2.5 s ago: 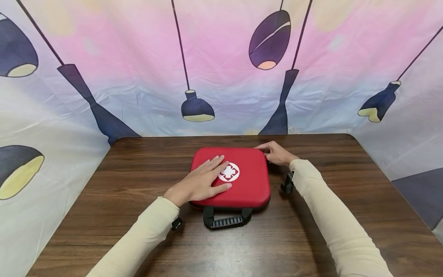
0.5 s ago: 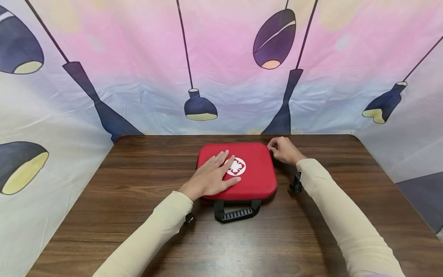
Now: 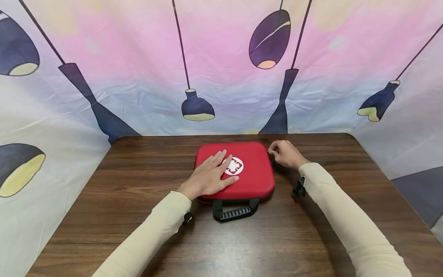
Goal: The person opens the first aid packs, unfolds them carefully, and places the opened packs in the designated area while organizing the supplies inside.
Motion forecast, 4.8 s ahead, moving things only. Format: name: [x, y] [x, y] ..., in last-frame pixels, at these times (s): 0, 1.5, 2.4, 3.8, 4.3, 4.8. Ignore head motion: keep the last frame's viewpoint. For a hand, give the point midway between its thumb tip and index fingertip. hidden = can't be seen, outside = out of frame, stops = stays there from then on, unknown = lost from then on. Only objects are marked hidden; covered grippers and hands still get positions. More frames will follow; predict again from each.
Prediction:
right hand: [265, 153] [268, 152] [270, 156] [277, 178] [277, 186] [272, 192]

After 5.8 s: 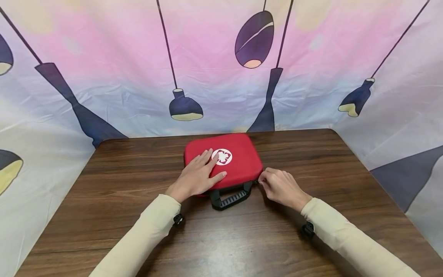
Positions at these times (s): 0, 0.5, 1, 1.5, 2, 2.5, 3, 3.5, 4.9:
red first aid case: [222, 164] [216, 164] [213, 168] [213, 170] [217, 172] [218, 171] [219, 171] [218, 172] [219, 168]
right hand: [258, 183] [256, 170] [253, 160] [245, 152] [244, 149] [246, 152] [248, 159] [249, 165] [256, 185]

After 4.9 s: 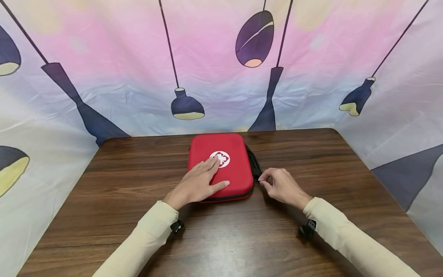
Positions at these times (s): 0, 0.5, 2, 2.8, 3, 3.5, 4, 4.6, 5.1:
red first aid case: [220, 166] [220, 166] [218, 166] [209, 171] [210, 172] [212, 172] stops
right hand: [257, 183] [256, 193] [244, 196] [251, 168] [249, 162] [250, 160] [250, 159] [254, 168] [256, 176]

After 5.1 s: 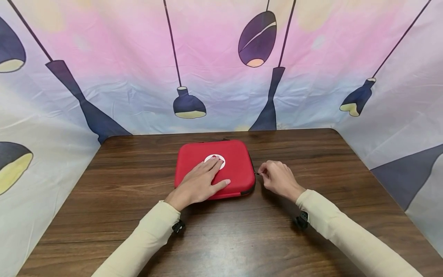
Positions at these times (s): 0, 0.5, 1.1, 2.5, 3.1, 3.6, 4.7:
red first aid case: [215, 169] [215, 169] [215, 169] [211, 174] [215, 180] [224, 179] [223, 175]
right hand: [257, 175] [259, 182] [257, 189] [256, 168] [247, 154] [245, 149] [248, 154]

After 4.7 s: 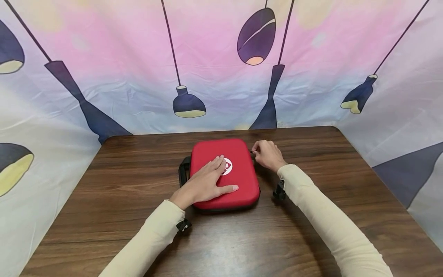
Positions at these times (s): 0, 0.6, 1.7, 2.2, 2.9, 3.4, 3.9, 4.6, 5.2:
red first aid case: [224, 174] [223, 175] [223, 171] [227, 169] [230, 169] [234, 170] [238, 169] [234, 168] [229, 171]
left hand: [225, 174] [195, 185] [192, 188] [205, 174] [228, 166] [213, 165] [178, 182] [166, 183] [157, 183]
right hand: [249, 153] [246, 156] [242, 170] [233, 167] [229, 152] [246, 146] [269, 143] [290, 156] [290, 177]

